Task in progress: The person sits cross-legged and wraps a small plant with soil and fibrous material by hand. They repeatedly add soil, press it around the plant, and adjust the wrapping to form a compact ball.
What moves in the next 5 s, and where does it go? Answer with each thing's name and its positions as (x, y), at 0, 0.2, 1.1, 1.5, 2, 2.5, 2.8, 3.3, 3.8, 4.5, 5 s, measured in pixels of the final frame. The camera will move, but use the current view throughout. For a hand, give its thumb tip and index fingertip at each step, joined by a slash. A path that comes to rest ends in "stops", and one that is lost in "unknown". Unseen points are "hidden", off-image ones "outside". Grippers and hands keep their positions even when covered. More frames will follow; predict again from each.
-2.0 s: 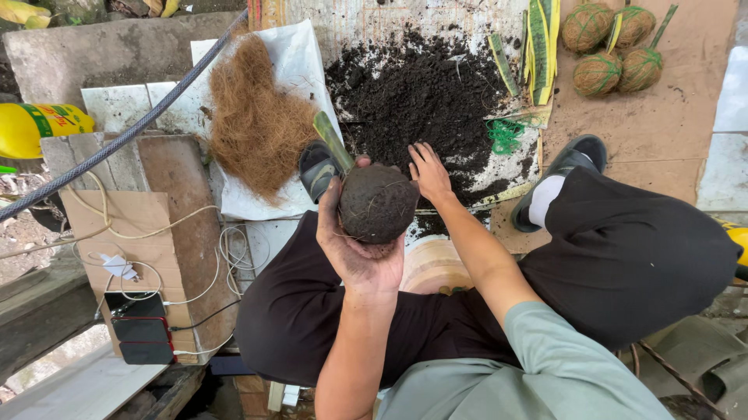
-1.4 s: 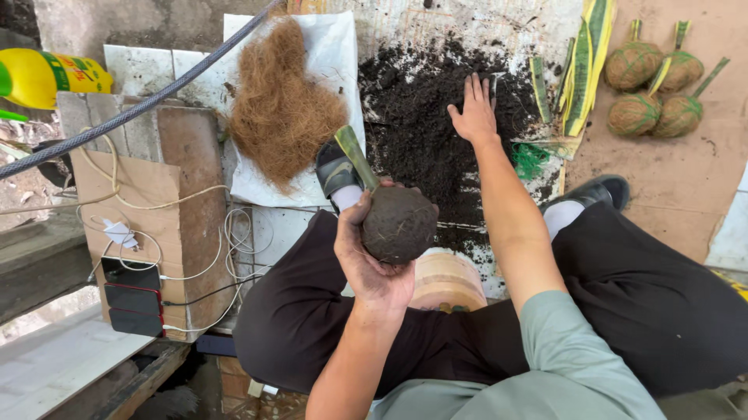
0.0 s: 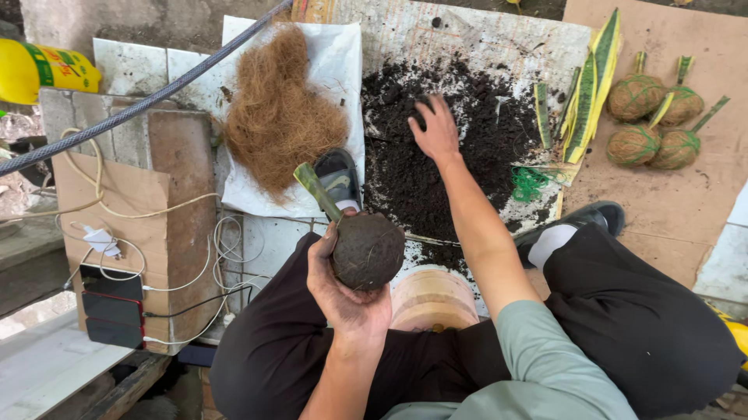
soil ball with snake plant cutting: (367, 250) (388, 252) (436, 317) (437, 297) (456, 323) (422, 300) (372, 284) (386, 295) (348, 275) (366, 294) (380, 319)
pile of loose dark soil: (438, 154) (438, 154) (447, 156) (438, 159) (440, 153) (436, 151) (426, 166) (437, 166) (422, 164) (435, 175) (456, 179)
left hand: (325, 234)/(348, 215) (348, 233)/(364, 215) (396, 293)/(422, 271) (397, 276)/(417, 256) (410, 294)/(447, 274) (376, 275)/(403, 256) (329, 269)/(347, 249) (338, 277)/(363, 254) (301, 262)/(318, 238) (318, 276)/(343, 254) (328, 301)/(359, 273)
right hand: (413, 119)/(422, 103) (411, 140)/(415, 127) (487, 163)/(502, 147) (471, 144)/(478, 120) (443, 179)/(455, 161) (449, 170)/(454, 162) (428, 143)/(441, 120) (430, 190)/(432, 175) (414, 146)/(421, 121) (406, 164)/(408, 151) (422, 202)/(421, 179)

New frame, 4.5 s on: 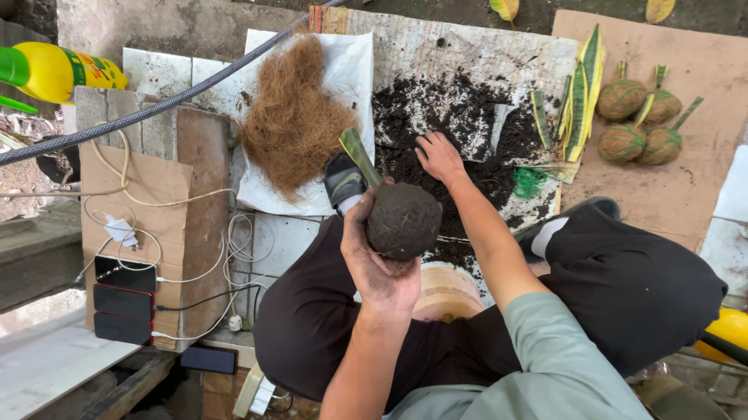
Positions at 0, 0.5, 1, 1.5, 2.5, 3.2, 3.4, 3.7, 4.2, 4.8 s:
soil ball with snake plant cutting: (402, 220) (422, 229) (429, 220) (437, 215) (438, 238) (342, 227) (349, 220) (352, 221) (401, 224) (457, 238)
pile of loose dark soil: (444, 161) (465, 166) (471, 173) (476, 177) (480, 193) (443, 165) (445, 160) (446, 167) (453, 177) (469, 199)
left hand: (359, 201)/(380, 184) (377, 206)/(403, 185) (380, 199)/(403, 178) (389, 192)/(421, 170) (396, 209)/(421, 190) (293, 212)/(323, 187) (298, 203)/(330, 181) (301, 205)/(334, 182) (352, 200)/(381, 178) (416, 208)/(442, 189)
right hand: (416, 150)/(418, 138) (432, 186)/(430, 164) (434, 155)/(443, 136) (441, 156)/(448, 145) (431, 184)/(442, 156) (373, 155)/(374, 137) (373, 144)/(379, 121) (385, 139)/(391, 121) (418, 197)/(407, 172) (470, 168)/(471, 144)

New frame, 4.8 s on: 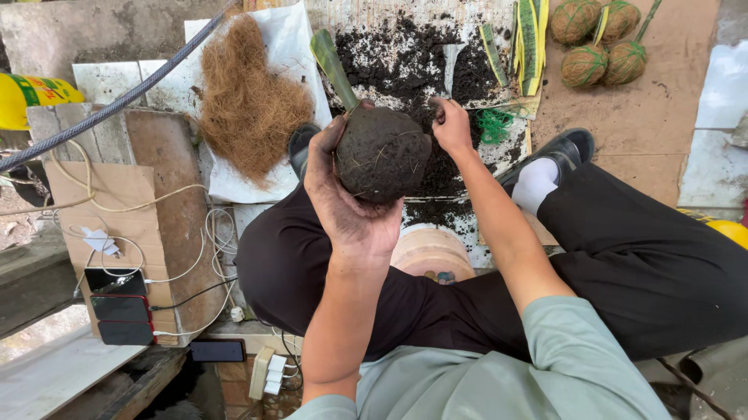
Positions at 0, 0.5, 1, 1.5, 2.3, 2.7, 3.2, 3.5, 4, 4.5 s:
soil ball with snake plant cutting: (381, 154) (374, 165) (406, 172) (415, 164) (476, 192) (466, 190) (484, 213) (487, 214) (454, 226) (447, 218)
pile of loose dark soil: (435, 152) (428, 163) outside stops
left hand: (329, 128)/(356, 107) (324, 143)/(339, 130) (354, 153)/(392, 129) (360, 165)/(401, 125) (425, 174)/(467, 145) (437, 165)/(473, 148) (444, 177)/(478, 154) (443, 170)/(477, 158) (419, 164)/(451, 160) (410, 155)/(433, 150)
right hand: (431, 121)/(429, 98) (396, 151)/(395, 126) (440, 102)/(422, 105) (577, 133)/(558, 185) (613, 147)/(582, 146) (608, 148)/(574, 156) (556, 193)/(521, 182) (502, 225)/(492, 205) (448, 250)/(450, 235) (429, 263)/(429, 249)

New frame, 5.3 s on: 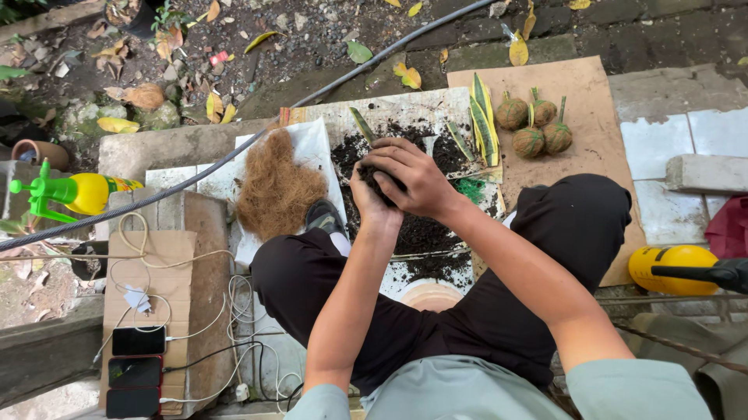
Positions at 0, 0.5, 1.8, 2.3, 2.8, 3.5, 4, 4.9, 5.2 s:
soil ball with snake plant cutting: (383, 180) (382, 184) (396, 178) (396, 182) (395, 174) (398, 167) (397, 175) stops
left hand: (357, 157)/(371, 152) (354, 168)/(379, 149) (368, 164)/(390, 153) (367, 164)/(388, 153) (363, 159)/(382, 149) (374, 145)/(388, 137) (371, 146)/(394, 145) (364, 155)/(386, 147) (377, 153)/(392, 153)
right hand: (374, 177)/(365, 162) (369, 210)/(364, 150) (384, 193)/(378, 172) (385, 201)/(378, 170) (427, 153)/(420, 137) (414, 155)/(401, 129) (402, 168)/(390, 151) (399, 168)/(387, 148) (405, 166)/(403, 130)

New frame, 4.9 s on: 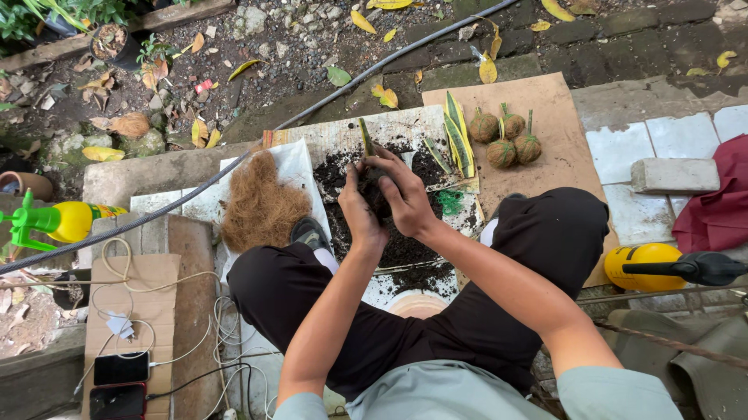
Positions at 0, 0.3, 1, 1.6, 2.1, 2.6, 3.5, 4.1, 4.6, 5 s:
soil ball with snake plant cutting: (376, 189) (377, 189) (371, 188) (399, 182) (405, 188) (405, 191) (404, 184) (387, 186) (387, 188) (394, 194)
left hand: (346, 170)/(368, 162) (359, 168)/(373, 167) (342, 173)/(363, 165) (378, 165)/(391, 157) (388, 171)/(396, 161) (390, 175)/(394, 166) (370, 169)/(396, 162) (351, 164)/(380, 162) (356, 168)/(378, 165) (377, 174)/(385, 165)
right hand: (379, 180)/(368, 162) (385, 179)/(382, 144) (378, 182)/(370, 140) (397, 173)/(385, 142) (408, 167)/(393, 148) (409, 166)/(388, 154) (432, 153)/(388, 153) (404, 185)/(395, 144) (412, 173)/(400, 131) (407, 168)/(396, 137)

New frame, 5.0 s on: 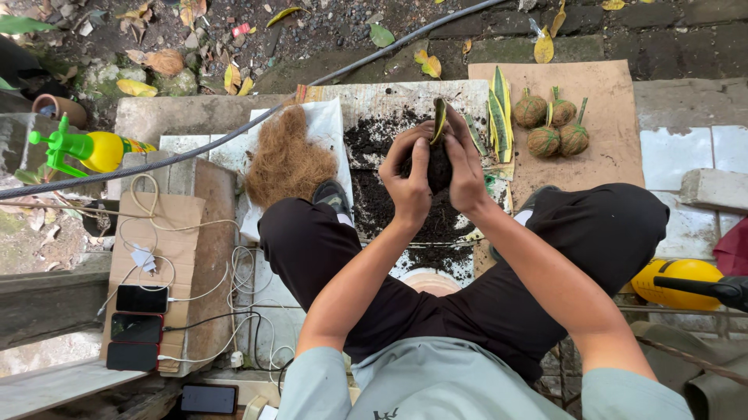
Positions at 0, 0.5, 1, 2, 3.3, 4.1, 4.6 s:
soil ball with snake plant cutting: (435, 165) (436, 170) (436, 169) (428, 172) (399, 152) (417, 160) (430, 168)
left hand: (421, 141)/(431, 132) (423, 148)/(432, 141) (421, 151)/(426, 141) (400, 145)/(417, 144) (369, 128)/(386, 124) (400, 129)/(417, 129) (415, 136)/(431, 136)
right hand: (453, 139)/(445, 104) (440, 155)/(430, 118) (449, 141)/(427, 126) (414, 167)/(412, 152) (382, 169)/(387, 125) (427, 162)/(420, 129) (445, 161)/(440, 133)

